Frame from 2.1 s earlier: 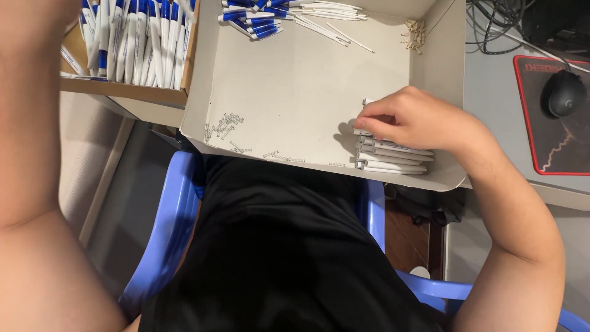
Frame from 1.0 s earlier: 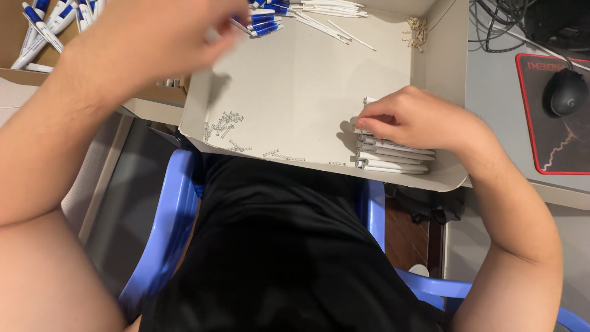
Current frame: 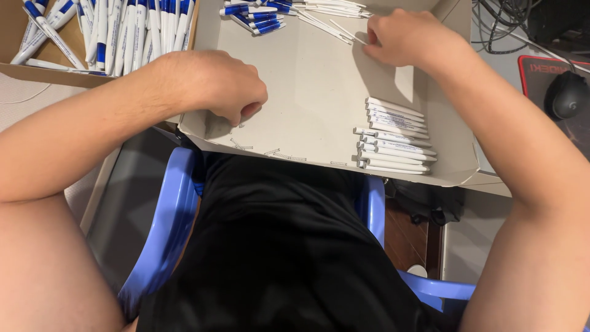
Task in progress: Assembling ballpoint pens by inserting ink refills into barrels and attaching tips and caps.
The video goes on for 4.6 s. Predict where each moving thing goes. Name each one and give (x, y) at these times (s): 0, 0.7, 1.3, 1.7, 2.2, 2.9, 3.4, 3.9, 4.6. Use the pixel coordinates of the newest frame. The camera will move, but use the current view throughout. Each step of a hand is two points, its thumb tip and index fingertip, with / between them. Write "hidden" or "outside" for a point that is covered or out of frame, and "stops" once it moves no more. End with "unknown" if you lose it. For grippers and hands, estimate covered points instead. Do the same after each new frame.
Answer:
thin white ink refill: (349, 33) (386, 2) (373, 14) (392, 8) (418, 10) outside outside outside outside
small metal spring: hidden hidden hidden hidden hidden (329, 57) (346, 31) (346, 29) outside
left hand: (226, 110)/(232, 118) (241, 90)/(230, 102) (205, 71)/(234, 90) (230, 134)/(234, 129) (228, 110)/(229, 128) (309, 61)/(311, 57) (322, 35)/(329, 38) (332, 33)/(339, 31) outside
right hand: (367, 46)/(380, 46) (405, 16)/(422, 18) (401, 33)/(399, 42) (408, 22)/(410, 28) (410, 31)/(405, 33) (382, 29)/(392, 26) (385, 14)/(394, 12) (357, 28)/(359, 15) (382, 20)/(380, 21)

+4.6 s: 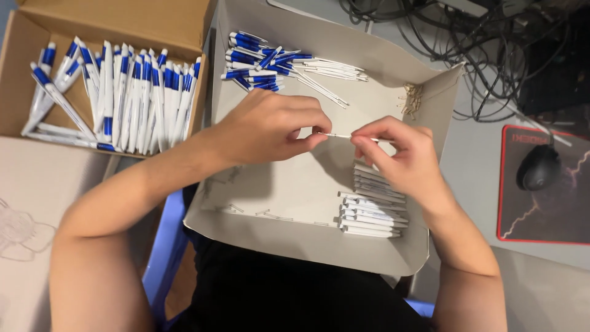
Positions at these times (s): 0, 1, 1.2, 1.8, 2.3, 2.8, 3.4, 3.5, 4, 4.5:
thin white ink refill: (347, 136) (318, 106) (305, 106) (304, 97) (306, 106) (309, 102) (314, 91) (315, 98) (326, 107) (323, 108)
left hand: (321, 131)/(322, 137) (300, 104)/(305, 102) (284, 106)/(291, 100) (293, 101)/(296, 98) (292, 107)/(302, 105) (294, 97)/(303, 102) (294, 100)/(293, 100) (295, 105)/(293, 103) (299, 114)/(298, 111) (298, 115)/(297, 112)
right hand: (356, 138)/(354, 140) (408, 74)/(403, 69) (402, 83)/(403, 79) (412, 86)/(404, 87) (404, 77)/(397, 80) (388, 74)/(379, 68) (369, 95)/(358, 94) (364, 96)/(354, 93) (355, 103)/(351, 100) (354, 105)/(350, 102)

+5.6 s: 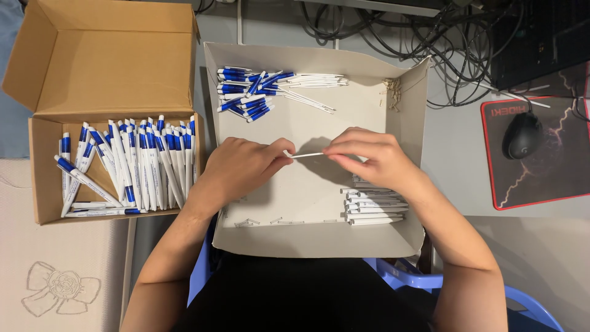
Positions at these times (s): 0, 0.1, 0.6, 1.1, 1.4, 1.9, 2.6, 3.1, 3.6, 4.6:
thin white ink refill: (305, 155) (305, 157) (306, 160) (306, 164) (305, 160) (302, 159) (302, 147) (295, 161) (310, 173) hidden
small beige refill end plug: (326, 153) (324, 156) (329, 161) (328, 167) (330, 159) (324, 157) (320, 142) (307, 159) hidden hidden
white pen barrel: hidden hidden hidden hidden hidden (370, 164) (337, 154) (327, 170) (321, 176) (319, 178)
left hand: (286, 160)/(282, 158) (285, 159)/(279, 160) (289, 163)/(282, 159) (287, 164)/(282, 162) (288, 163)/(284, 161) (289, 164)/(283, 162) (288, 161)/(285, 155) (306, 166)/(304, 164) (316, 177)/(314, 178) (318, 186)/(314, 173)
right hand: (332, 153)/(326, 157) (330, 157)/(322, 161) (330, 163)/(321, 162) (327, 168)/(318, 168) (345, 158)/(340, 149) (365, 174)/(361, 168) (335, 162)/(337, 156) (324, 175)/(324, 170) (319, 185)/(322, 180) (316, 186)/(322, 182)

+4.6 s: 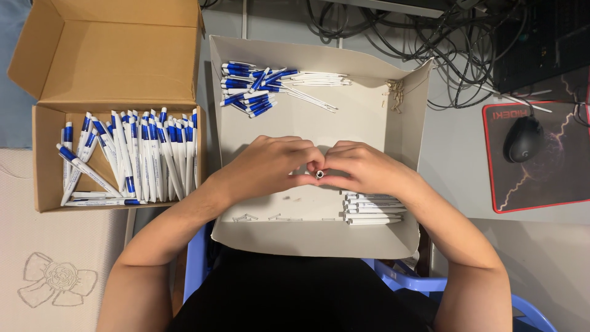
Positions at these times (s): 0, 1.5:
left hand: (319, 182)/(315, 168) (245, 185)/(251, 201)

